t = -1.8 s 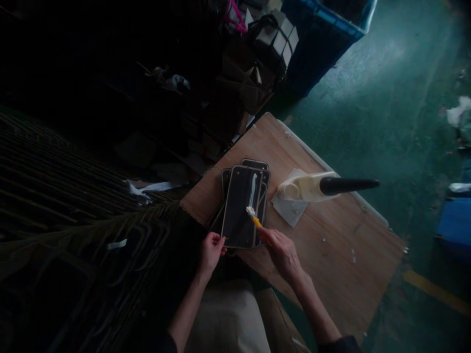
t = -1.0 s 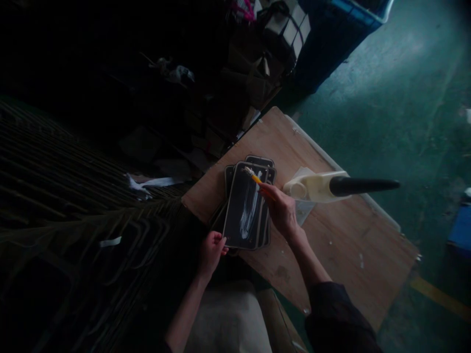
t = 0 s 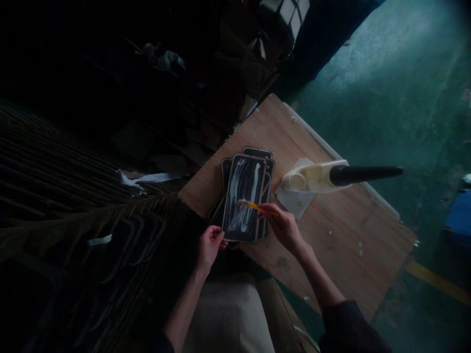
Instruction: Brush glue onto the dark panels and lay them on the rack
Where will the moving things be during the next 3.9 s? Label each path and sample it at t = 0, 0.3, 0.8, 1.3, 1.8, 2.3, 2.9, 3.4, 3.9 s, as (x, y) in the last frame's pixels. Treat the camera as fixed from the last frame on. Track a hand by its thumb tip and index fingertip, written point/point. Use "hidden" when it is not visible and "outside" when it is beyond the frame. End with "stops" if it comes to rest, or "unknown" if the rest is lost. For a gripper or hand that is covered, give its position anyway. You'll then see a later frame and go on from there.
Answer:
yellow-handled glue brush: (252, 206) (256, 169) (259, 187) (259, 224) (240, 250) (259, 213) (263, 173) (269, 184) (261, 204)
right hand: (265, 214)/(259, 209) (264, 185)/(259, 176) (269, 204)/(264, 196) (266, 242)/(260, 234) (248, 267)/(243, 259) (267, 232)/(261, 223) (273, 186)/(269, 179) (277, 195)/(274, 188) (268, 220)/(264, 213)

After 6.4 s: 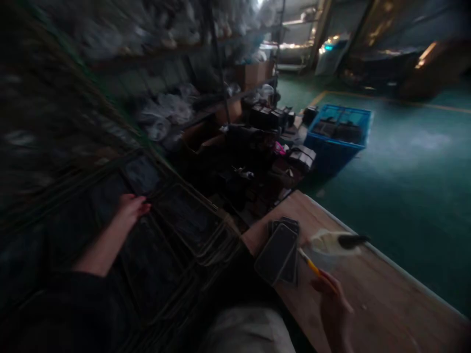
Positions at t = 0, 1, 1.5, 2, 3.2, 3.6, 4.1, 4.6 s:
yellow-handled glue brush: (313, 267) (297, 240) (297, 239) (281, 278) (289, 232) (275, 260) (283, 254) (274, 267)
right hand: (323, 284)/(321, 273) (299, 249)/(297, 245) (299, 250)/(297, 244) (286, 287)/(282, 283) (292, 241)/(290, 237) (280, 269)/(276, 266) (291, 259)/(287, 258) (282, 274)/(279, 272)

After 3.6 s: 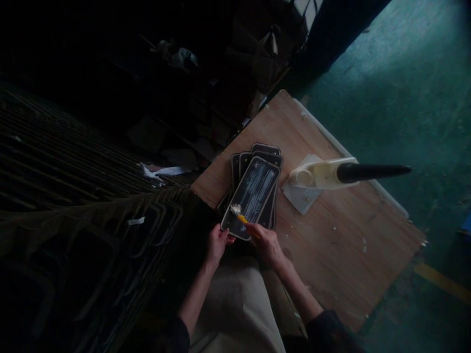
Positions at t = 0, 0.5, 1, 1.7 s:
yellow-handled glue brush: (243, 219) (255, 208) (242, 229) (263, 229)
right hand: (250, 233)/(245, 227) (268, 216)/(262, 211) (253, 238)/(249, 233) (276, 231)/(271, 229)

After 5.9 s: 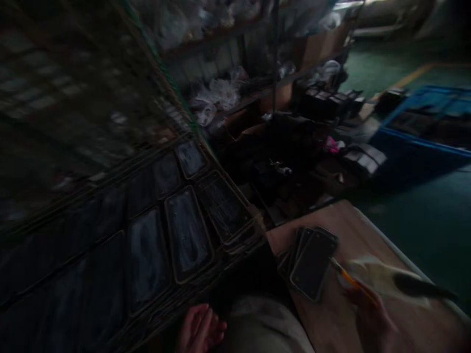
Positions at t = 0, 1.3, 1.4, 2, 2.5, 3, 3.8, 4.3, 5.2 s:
yellow-handled glue brush: (349, 278) (325, 279) (324, 286) (364, 280) (360, 282) (374, 292) (364, 294) (349, 285) (314, 276)
left hand: (215, 304)/(208, 306) (297, 275)/(292, 278) (297, 275)/(292, 279) (294, 276)/(289, 279) (299, 280)/(294, 280) (295, 277)/(293, 278) (295, 276)/(290, 275) stops
right hand: (361, 296)/(356, 288) (328, 294)/(323, 286) (330, 300)/(325, 292) (363, 283)/(361, 279) (361, 296)/(359, 288) (385, 303)/(382, 299) (380, 314)/(371, 307) (362, 298)/(359, 293) (318, 291)/(313, 280)

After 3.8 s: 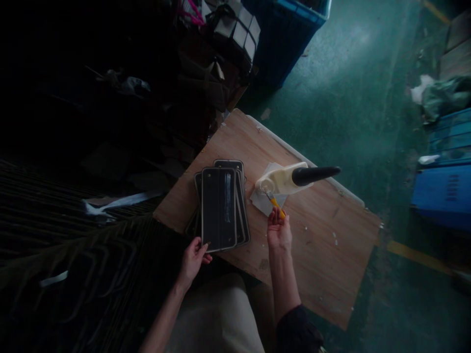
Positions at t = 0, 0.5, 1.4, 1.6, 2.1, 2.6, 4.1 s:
yellow-handled glue brush: (275, 205) (263, 216) (226, 233) (225, 252) (214, 184) (210, 222) (231, 208)
right hand: (289, 214)/(282, 213) (277, 224)/(273, 217) (235, 250)/(227, 241) (236, 268)/(228, 260) (223, 195)/(218, 188) (219, 237)/(213, 230) (240, 224)/(234, 216)

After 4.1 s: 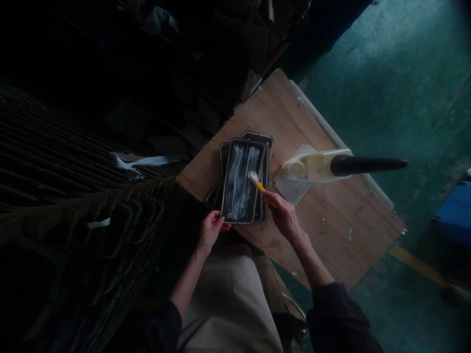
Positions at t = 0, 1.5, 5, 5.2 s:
yellow-handled glue brush: (260, 186) (247, 211) hidden hidden
right hand: (267, 204)/(262, 195) (256, 224)/(252, 218) unknown

